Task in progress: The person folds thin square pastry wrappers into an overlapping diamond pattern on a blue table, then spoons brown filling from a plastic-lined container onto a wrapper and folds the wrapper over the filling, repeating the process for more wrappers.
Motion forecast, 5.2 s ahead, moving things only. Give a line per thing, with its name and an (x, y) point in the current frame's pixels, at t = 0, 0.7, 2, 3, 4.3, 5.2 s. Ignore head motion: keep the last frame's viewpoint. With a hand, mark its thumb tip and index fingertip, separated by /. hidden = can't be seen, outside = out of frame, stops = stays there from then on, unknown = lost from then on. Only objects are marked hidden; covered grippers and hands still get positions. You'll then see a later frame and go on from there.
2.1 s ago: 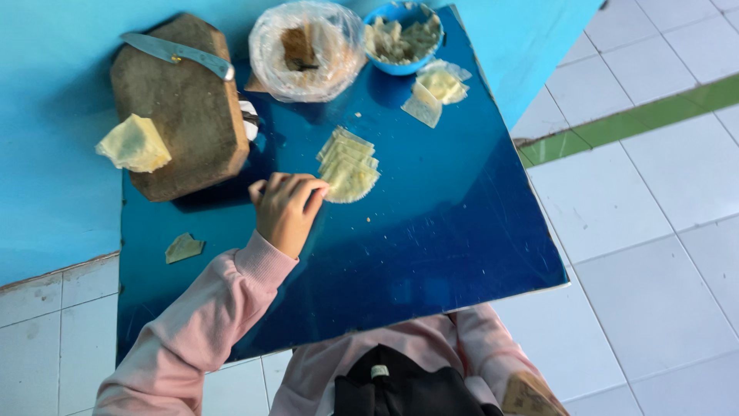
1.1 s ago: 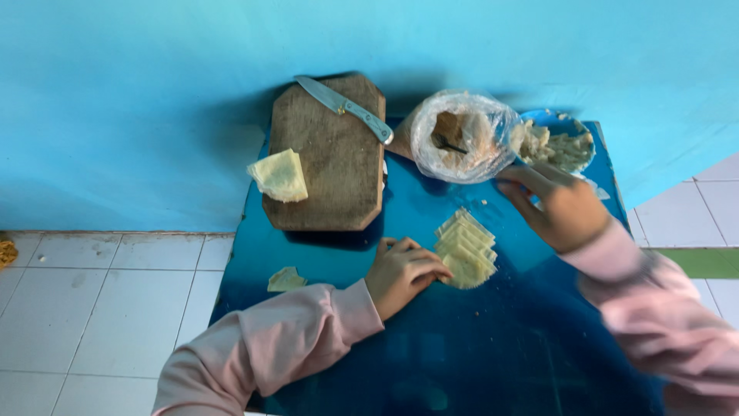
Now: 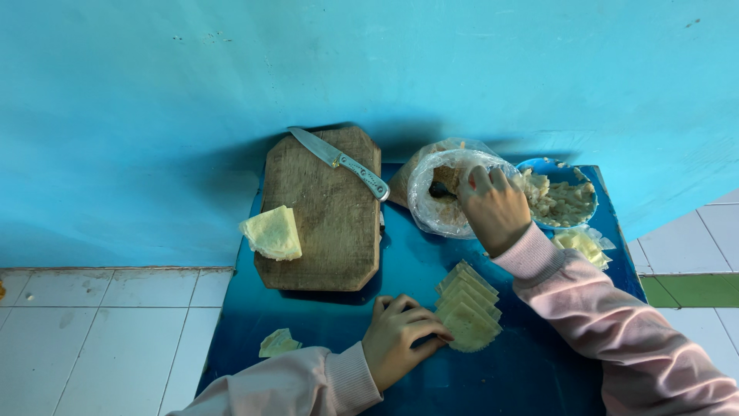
small dark spoon: (448, 193) (446, 182) (454, 184) (502, 289) (498, 324) (452, 202)
left hand: (445, 347)/(446, 341) (444, 348)/(446, 341) (445, 348)/(444, 340) (447, 346)/(443, 338) (452, 344)/(445, 340) (456, 344)/(458, 330)
right hand: (476, 198)/(473, 192) (467, 190)/(453, 177) (466, 187)/(462, 178) (534, 298)/(527, 284) (527, 338)/(521, 322) (472, 232)/(474, 214)

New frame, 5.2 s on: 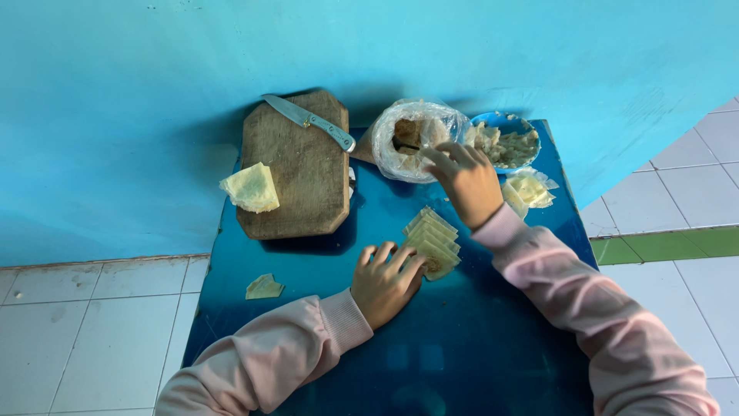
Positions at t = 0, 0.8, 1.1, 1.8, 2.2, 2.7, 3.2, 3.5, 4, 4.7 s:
right hand: (428, 170)/(428, 153) (450, 266)/(453, 253) (451, 267)/(453, 253) (454, 268)/(444, 254) (450, 269)/(445, 245) (458, 272)/(459, 257) (444, 267)/(445, 257) (444, 270)/(439, 258) (447, 274)/(438, 263) (447, 276)/(439, 268)

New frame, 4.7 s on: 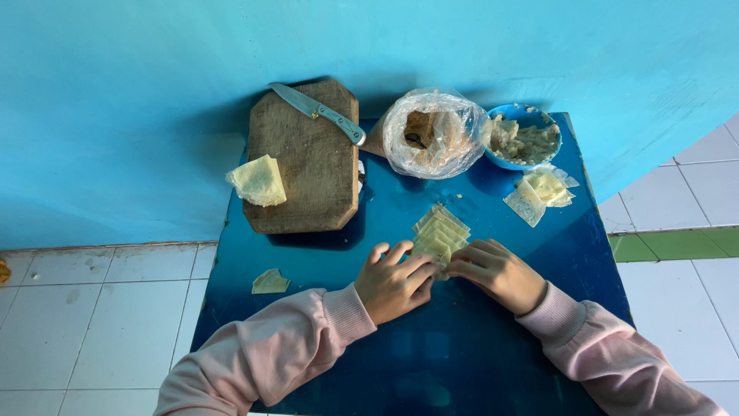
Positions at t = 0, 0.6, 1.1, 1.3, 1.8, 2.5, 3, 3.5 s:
thin pale yellow pastry wrapper: (440, 260) (443, 261) (441, 262) (440, 259) (441, 255) (439, 253) (437, 251) (438, 245)
left hand: (430, 283)/(434, 267) (436, 265)/(433, 260) (435, 273)/(432, 263) (434, 270)/(430, 262) (435, 260)/(419, 255) (431, 258)/(423, 248) (433, 260)/(426, 254) (433, 250)/(427, 239)
right hand: (457, 277)/(449, 269) (454, 265)/(450, 256) (454, 272)/(448, 258) (454, 268)/(450, 257) (449, 255)/(453, 253) (450, 257)/(448, 244) (450, 259)/(442, 245) (446, 249)/(444, 244)

